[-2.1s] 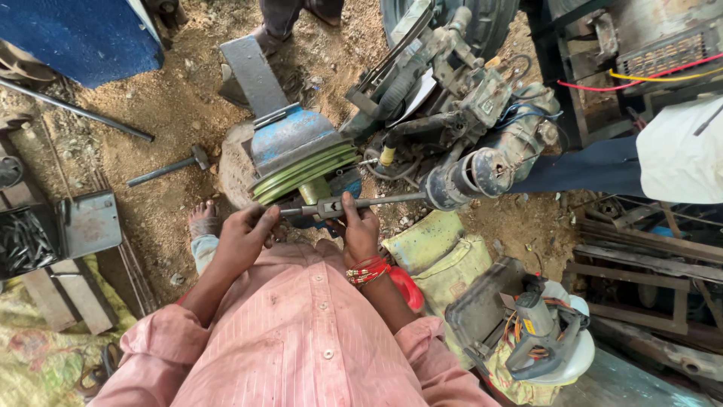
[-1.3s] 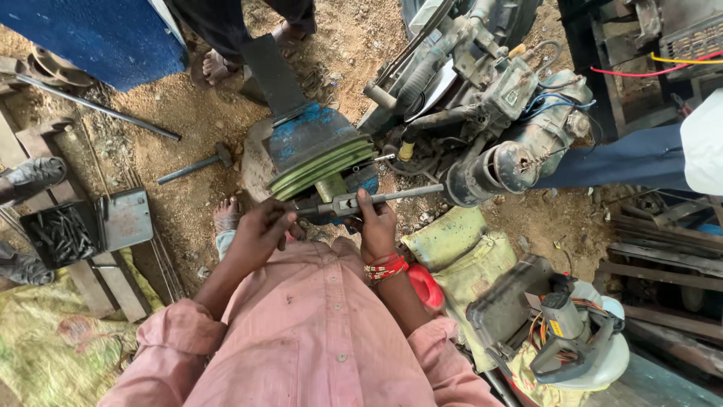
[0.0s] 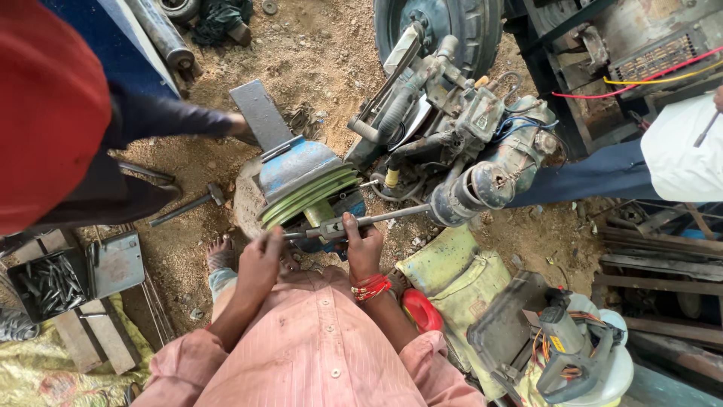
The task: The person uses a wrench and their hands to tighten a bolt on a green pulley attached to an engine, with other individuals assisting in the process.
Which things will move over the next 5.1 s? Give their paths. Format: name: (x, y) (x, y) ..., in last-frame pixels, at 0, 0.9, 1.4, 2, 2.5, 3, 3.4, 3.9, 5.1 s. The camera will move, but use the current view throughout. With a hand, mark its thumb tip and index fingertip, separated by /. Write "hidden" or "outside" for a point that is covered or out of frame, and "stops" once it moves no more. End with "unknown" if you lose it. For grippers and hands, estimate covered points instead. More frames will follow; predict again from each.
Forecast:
metal tap wrench: (351, 224) (349, 231) (359, 225) (361, 234) (360, 246) (352, 258) (347, 235) (344, 223) (356, 209)
left hand: (280, 232)/(285, 247) (270, 235)/(269, 232) (347, 238)/(340, 236) (358, 223)/(342, 226) (361, 240)/(345, 233) (357, 244)/(350, 235) (300, 268)/(294, 273) (272, 274)/(269, 287) (279, 232)/(287, 232)
right hand: (348, 215)/(342, 222) (349, 221)/(342, 231) (383, 243)/(394, 230) (380, 254)/(398, 262) (371, 267)/(388, 279) (353, 283)/(363, 295) (345, 234)/(350, 238) (342, 216)/(367, 215) (375, 198)/(391, 183)

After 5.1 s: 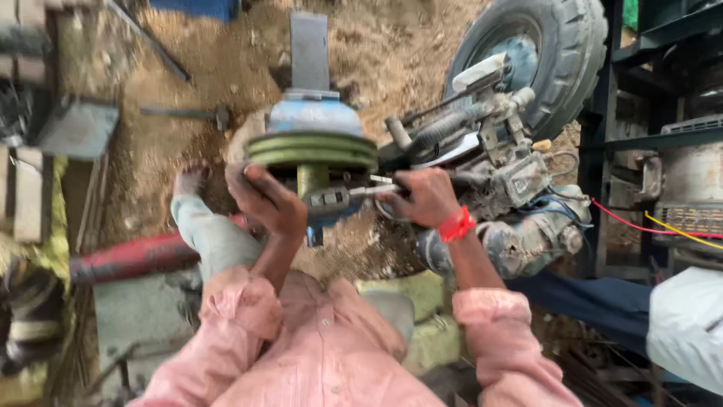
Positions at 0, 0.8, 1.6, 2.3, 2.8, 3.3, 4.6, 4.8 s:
metal tap wrench: (352, 194) (334, 227) (302, 246) (306, 234) (349, 214) (342, 187) (340, 219) (340, 218)
left hand: (252, 169)/(263, 176) (282, 152)/(270, 167) (325, 228)/(301, 207) (341, 209)/(316, 200) (308, 202)/(304, 217) (306, 197)/(305, 224) (318, 193)/(302, 207) (340, 199)/(307, 214)
right hand: (379, 197)/(404, 191) (341, 277)/(346, 285) (279, 260)/(267, 289) (293, 256)/(279, 257) (367, 225)/(381, 227) (366, 185)/(381, 166) (362, 252)/(376, 258) (360, 247)/(377, 262)

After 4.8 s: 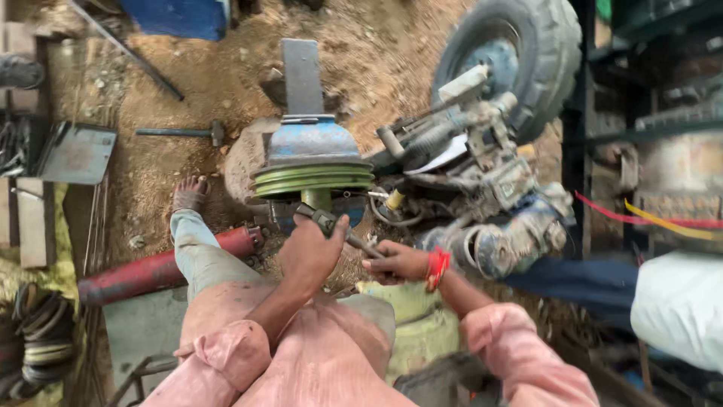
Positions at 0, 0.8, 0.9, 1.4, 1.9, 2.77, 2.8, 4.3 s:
metal tap wrench: (346, 236) (322, 259) (317, 257) (298, 263) (335, 254) (348, 223) (348, 226) (322, 255)
left hand: (345, 221)/(315, 234) (340, 237)/(307, 231) (337, 240)/(306, 229) (327, 247)/(304, 231) (324, 219)/(319, 221) (318, 223)/(309, 240) (318, 223)/(309, 238) (335, 236)/(316, 235)
right hand: (366, 262)/(382, 274) (313, 286)/(315, 309) (302, 288)/(302, 313) (276, 273)/(262, 285) (331, 260)/(326, 259) (352, 229)/(381, 216) (352, 232)/(381, 217) (316, 292)/(317, 322)

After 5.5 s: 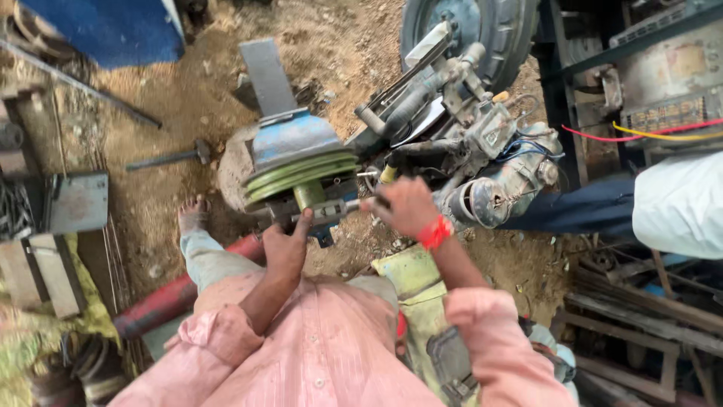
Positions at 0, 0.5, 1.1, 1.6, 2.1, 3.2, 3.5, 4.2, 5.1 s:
metal tap wrench: (347, 207) (348, 209) (339, 226) (308, 248) (321, 241) (343, 222) (339, 227) (276, 243) (340, 232)
left hand: (307, 213)/(309, 222) (327, 193)/(307, 205) (333, 203)/(324, 209) (332, 224)/(318, 214) (342, 196)/(324, 208) (318, 198)/(311, 209) (330, 201)/(304, 206) (341, 221)/(324, 215) (317, 200)/(302, 219)
right hand: (363, 206)/(384, 199) (375, 226)/(396, 226) (353, 258)/(369, 268) (288, 273)/(286, 287) (302, 274)/(299, 291) (370, 246)/(385, 254) (360, 252)/(378, 263) (246, 235)/(237, 250) (369, 255)/(370, 266)

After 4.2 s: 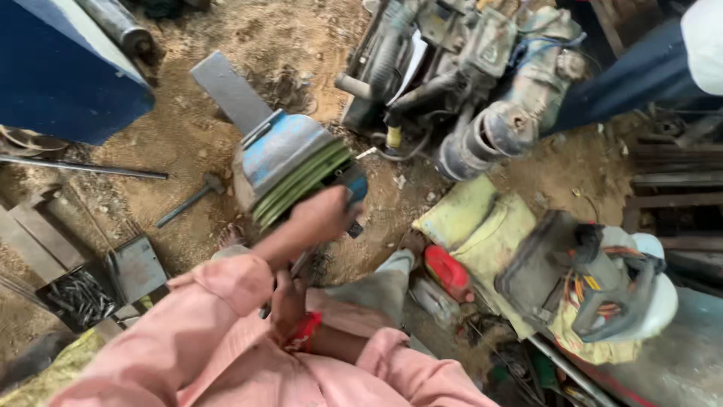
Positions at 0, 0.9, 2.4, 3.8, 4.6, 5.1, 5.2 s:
metal tap wrench: (306, 254) (363, 220) (366, 240) (339, 241) (365, 214) (347, 242) (342, 201)
left hand: (359, 208)/(341, 208) (327, 198)/(322, 221) (334, 201)/(327, 221) (351, 189)/(334, 203) (327, 202)/(326, 215) (343, 197)/(334, 208) (352, 197)/(338, 208)
right hand: (275, 258)/(273, 275) (401, 233)/(406, 242) (384, 270)/(384, 270) (327, 307)/(324, 302) (398, 232)/(414, 240) (331, 271)/(333, 275) (315, 254)/(309, 266)

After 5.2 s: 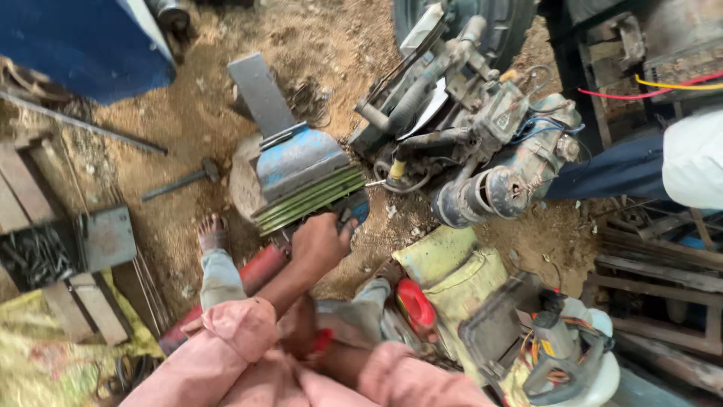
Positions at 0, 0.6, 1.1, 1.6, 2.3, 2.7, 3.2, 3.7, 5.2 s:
metal tap wrench: (342, 224) (351, 264) (362, 235) (357, 216) (359, 226) (352, 256) (355, 227) (350, 269) (283, 258)
left hand: (354, 222)/(337, 230) (328, 228)/(323, 240) (327, 224)/(323, 234) (331, 235)/(330, 253) (304, 220)/(313, 244) (351, 232)/(328, 240) (350, 238)/(340, 231) (327, 240)/(317, 250) (359, 241)/(346, 235)
right hand: (305, 268)/(296, 277) (366, 291)/(366, 290) (395, 244)/(396, 245) (386, 198)/(388, 183) (377, 230)/(407, 220) (360, 299)/(371, 315) (220, 296)/(214, 306) (364, 299)/(361, 299) (217, 273)/(223, 283)

